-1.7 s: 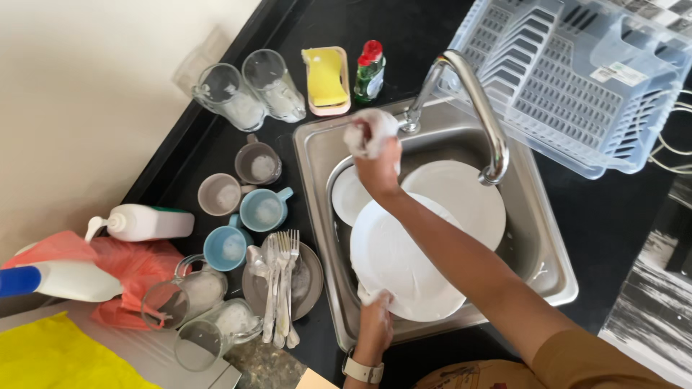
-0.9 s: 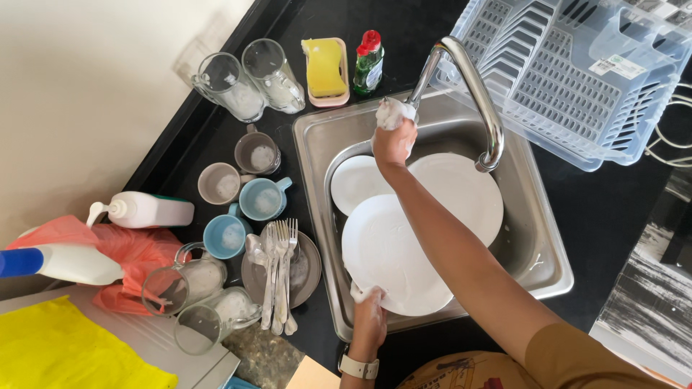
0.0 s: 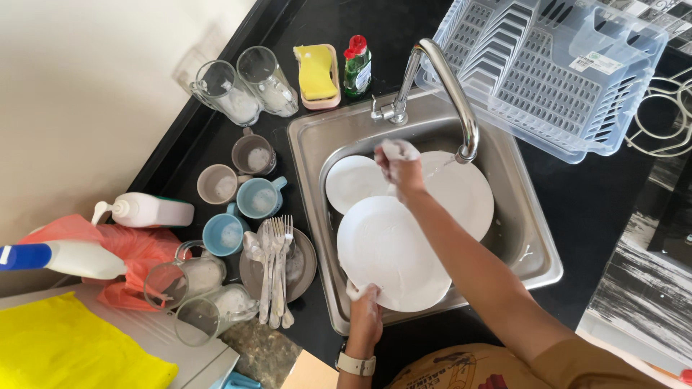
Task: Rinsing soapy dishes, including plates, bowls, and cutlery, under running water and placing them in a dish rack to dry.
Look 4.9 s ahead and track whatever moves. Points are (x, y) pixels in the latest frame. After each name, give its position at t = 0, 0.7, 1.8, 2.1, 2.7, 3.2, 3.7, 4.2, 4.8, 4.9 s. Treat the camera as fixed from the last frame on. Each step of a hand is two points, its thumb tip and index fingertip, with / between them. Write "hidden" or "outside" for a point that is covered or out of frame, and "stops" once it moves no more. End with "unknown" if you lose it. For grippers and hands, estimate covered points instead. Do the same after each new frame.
large white plate: (394, 254) (415, 248) (414, 215) (413, 214) (411, 208) (419, 205) (464, 198) (475, 210) (478, 215) (478, 216)
left hand: (377, 288)/(360, 271) (399, 283)/(384, 268) (393, 254)/(386, 245) (390, 253)/(384, 243) (387, 245)/(384, 236) (389, 243)/(390, 235) (396, 195)/(384, 186) (436, 145)/(435, 140) (448, 148)/(443, 169) (445, 144)/(440, 167)
right hand: (383, 142)/(378, 151) (444, 188)/(435, 190) (402, 203)/(424, 206) (422, 199)/(426, 194) (379, 161)/(412, 176) (465, 152)/(472, 128) (508, 183)/(510, 173) (521, 195)/(519, 186) (522, 199)/(517, 193) (520, 199)/(515, 194)

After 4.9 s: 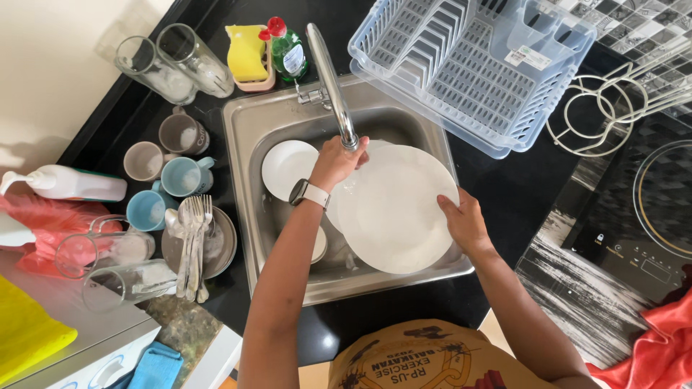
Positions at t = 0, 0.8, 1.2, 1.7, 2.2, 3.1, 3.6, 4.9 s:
large white plate: (398, 209) (401, 212) (401, 203) (389, 195) (383, 195) (374, 194) (364, 205) (364, 210)
left hand: (369, 137)/(366, 159) (347, 132)/(349, 137) (351, 131)/(352, 134) (366, 147)/(366, 157) (317, 123)/(310, 124) (299, 89)/(300, 101) (313, 184)/(318, 192) (321, 212)/(315, 210)
right hand: (435, 195)/(435, 189) (435, 196)/(434, 193) (439, 192)/(437, 191) (426, 183)/(425, 184) (424, 183)/(423, 186) (414, 180)/(414, 183) (401, 186)/(402, 190) (404, 183)/(408, 176)

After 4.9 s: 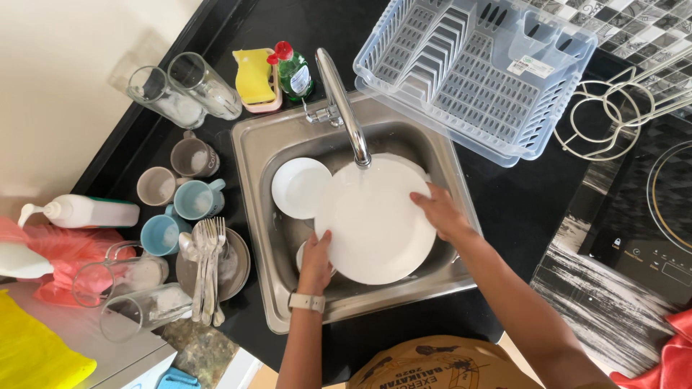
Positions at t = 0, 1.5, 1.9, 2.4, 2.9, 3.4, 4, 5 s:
large white plate: (375, 221) (380, 223) (369, 222) (359, 219) (366, 203) (348, 200) (336, 195) (400, 203)
left hand: (332, 226)/(326, 224) (331, 205)/(342, 198) (323, 217)/(326, 205) (311, 231)/(312, 218) (321, 217)/(323, 203) (308, 223)/(307, 207) (291, 219)/(303, 205) (336, 191)/(348, 197)
right hand: (414, 193)/(417, 185) (401, 262)/(391, 256) (404, 263)/(385, 257) (402, 196)/(395, 168) (363, 156)/(361, 134) (323, 176)/(313, 151) (333, 217)/(327, 183) (428, 209)/(435, 190)

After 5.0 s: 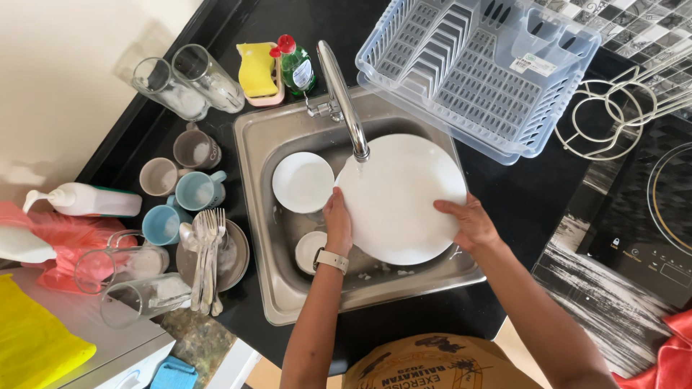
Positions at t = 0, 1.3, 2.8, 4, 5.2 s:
large white plate: (400, 199) (404, 202) (361, 204) (424, 224) hidden
left hand: (337, 186)/(349, 192) (368, 172)/(346, 169) (305, 213)/(330, 203) (350, 187)/(356, 182) (408, 260)/(415, 211)
right hand: (427, 204)/(435, 186) (422, 214)/(439, 199) (333, 258)/(317, 226) (468, 253)/(469, 234) unknown

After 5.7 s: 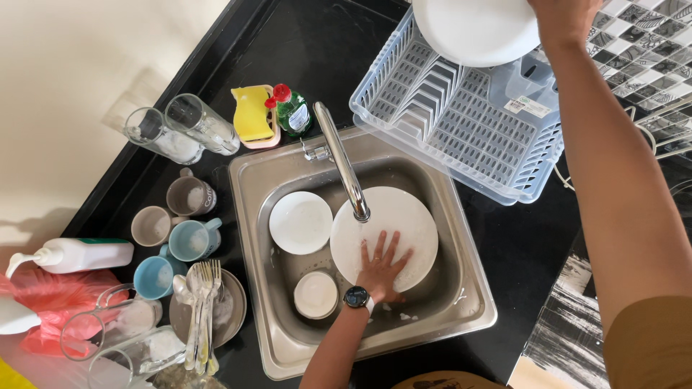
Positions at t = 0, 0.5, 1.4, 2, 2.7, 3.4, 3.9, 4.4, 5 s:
large white plate: (384, 238) (384, 238) (387, 252) (412, 269) (371, 280) (367, 283) (347, 278) (389, 260) (339, 265)
left hand: (405, 301)/(412, 250) (408, 302)/(412, 247) (390, 291)/(402, 277) (385, 260)/(388, 252) (330, 262)/(340, 252) (323, 267)/(332, 259) (294, 275)/(300, 268) (322, 242)/(329, 234) (283, 247)/(287, 242)

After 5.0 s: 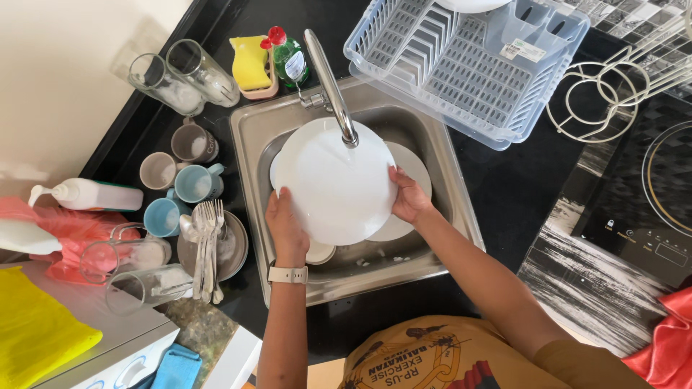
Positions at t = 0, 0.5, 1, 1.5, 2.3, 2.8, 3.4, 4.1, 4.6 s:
large white plate: (335, 182) (404, 174) (400, 191) (362, 210) (378, 197) (348, 198) (337, 192) (378, 197) (405, 210)
left hand: (286, 183)/(290, 180) (345, 177)/(350, 175) (362, 163)/(341, 168) (312, 175)/(347, 175) (322, 204)/(342, 197) (292, 214)/(317, 201) (284, 211)/(307, 197) (338, 198)/(339, 190) (351, 189)/(360, 183)
right hand: (390, 167)/(385, 162) (452, 164)/(452, 161) (434, 192)/(438, 189) (396, 239)/(392, 234) (345, 187)/(349, 149) (352, 207)/(344, 169) (368, 249)/(347, 221) (422, 212)/(415, 209) (460, 214)/(455, 213)

